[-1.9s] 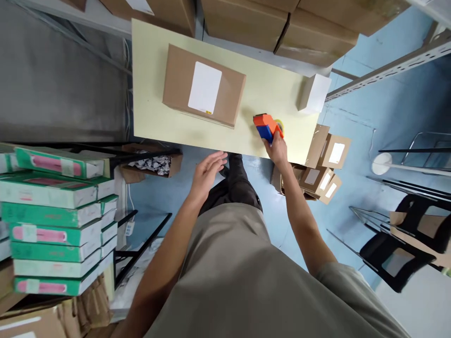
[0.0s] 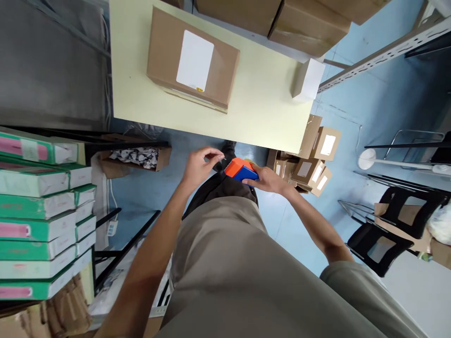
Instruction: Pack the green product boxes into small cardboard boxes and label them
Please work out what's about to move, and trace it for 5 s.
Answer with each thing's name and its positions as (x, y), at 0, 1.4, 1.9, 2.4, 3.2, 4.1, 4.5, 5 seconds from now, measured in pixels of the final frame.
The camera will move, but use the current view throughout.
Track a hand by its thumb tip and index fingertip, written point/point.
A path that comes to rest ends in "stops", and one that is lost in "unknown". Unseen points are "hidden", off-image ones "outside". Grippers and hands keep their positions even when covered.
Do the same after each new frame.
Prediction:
small brown cardboard box: (193, 61) (193, 61) (193, 61) (188, 48) (202, 52) (204, 77) (212, 79) (207, 77)
orange and blue tape dispenser: (241, 171) (252, 124) (251, 123) (250, 126) (255, 141) (213, 122) (225, 133) (269, 106)
left hand: (222, 153)/(219, 154) (203, 101)/(201, 106) (205, 97)/(198, 98) (224, 80)/(212, 78) (208, 76)/(196, 73) (212, 70)/(196, 55) (222, 68)/(214, 90) (222, 73)/(198, 47)
right hand: (242, 181)/(247, 175) (245, 130)/(252, 129) (245, 129)/(252, 129) (240, 132)/(246, 134) (246, 147)/(252, 146) (216, 130)/(210, 130) (229, 140)/(224, 138) (260, 110)/(264, 112)

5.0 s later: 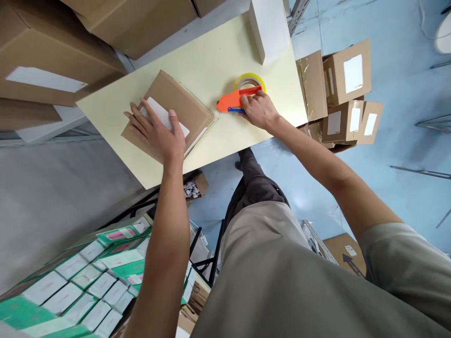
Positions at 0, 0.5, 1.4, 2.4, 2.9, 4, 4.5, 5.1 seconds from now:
small brown cardboard box: (168, 119) (148, 122) (139, 116) (140, 114) (141, 118) (131, 130) (150, 133) (135, 136)
orange and blue tape dispenser: (241, 96) (209, 136) (244, 105) (205, 66) (209, 71) stops
left hand: (173, 109)/(142, 101) (175, 117)/(153, 102) (189, 132)/(161, 108) (190, 134)/(165, 115) (190, 137)/(168, 123) (91, 63)/(104, 84) (135, 139)/(138, 140) (133, 151)/(137, 133)
right hand: (233, 109)/(243, 102) (214, 142)/(213, 139) (238, 119)/(247, 110) (197, 73)/(208, 75) (195, 116)/(201, 119) (186, 133)/(180, 137) (181, 126)/(199, 127) (160, 146)/(180, 134)

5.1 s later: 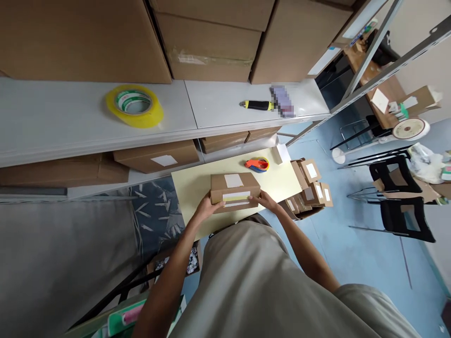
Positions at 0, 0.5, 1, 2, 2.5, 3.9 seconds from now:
small brown cardboard box: (235, 192) (231, 190) (226, 190) stops
orange and blue tape dispenser: (256, 164) (256, 164) (255, 164) (259, 129) (208, 104) (196, 107)
left hand: (226, 201)/(220, 192) (222, 210)/(210, 196) (237, 183)/(234, 184) (270, 146)/(263, 144) (249, 160)/(247, 158) (284, 163)/(276, 169)
right hand: (249, 197)/(248, 192) (255, 197)/(250, 184) (257, 172)/(254, 165) (269, 139)/(263, 141) (215, 115)/(209, 102) (287, 161)/(280, 158)

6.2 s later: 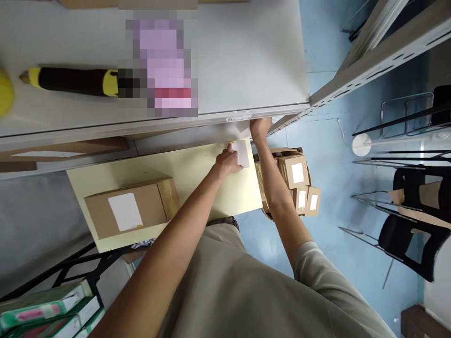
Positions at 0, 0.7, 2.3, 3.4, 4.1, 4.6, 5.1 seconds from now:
white adhesive label: hidden (196, 192) outside outside (29, 277) (70, 267) (109, 258)
left hand: (241, 169)/(236, 156) (182, 212)/(183, 208) outside unknown

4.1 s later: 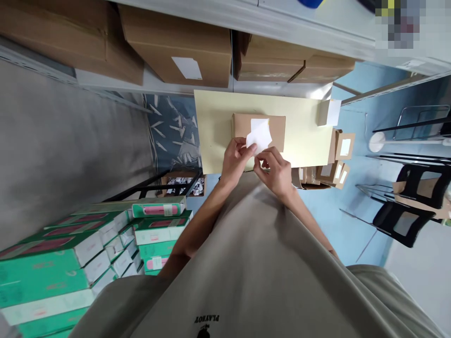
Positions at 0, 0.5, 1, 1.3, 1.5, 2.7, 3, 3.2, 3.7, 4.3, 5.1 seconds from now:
white adhesive label: (259, 137) (267, 144) (277, 150) (303, 122) (306, 130) (279, 163) (274, 162) (271, 155) (268, 150) (258, 131) (257, 132)
left hand: (257, 143)/(248, 145) (264, 143)/(251, 145) (274, 154)/(263, 153) (262, 148)/(244, 137) (273, 147)/(261, 137) (274, 163)/(269, 164) (269, 158)/(262, 159) (267, 154)/(257, 153) (265, 147)/(255, 147) (250, 123)/(247, 125) (247, 126)/(247, 127)
right hand: (256, 159)/(255, 161) (290, 135)/(287, 137) (291, 143)/(292, 145) (316, 127)/(311, 131) (305, 144)/(299, 147) (288, 163)/(287, 165) (287, 152)/(287, 143) (283, 150)/(283, 152) (276, 147)/(277, 153) unknown

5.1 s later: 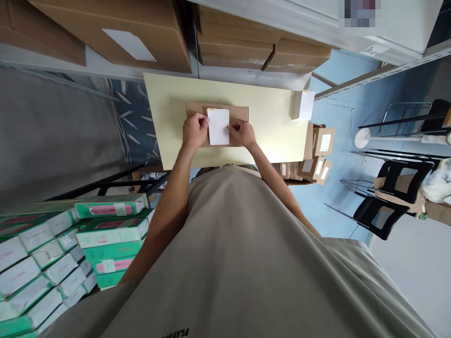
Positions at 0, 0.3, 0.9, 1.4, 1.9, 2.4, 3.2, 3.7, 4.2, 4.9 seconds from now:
right hand: (227, 126)/(229, 129) (227, 127)/(228, 129) (227, 126)/(228, 129) (227, 126)/(228, 129) (227, 126)/(228, 128) (227, 126)/(227, 129) (226, 137)/(231, 136) (217, 134)/(226, 136) (214, 131)/(225, 132) (211, 129)/(219, 133)

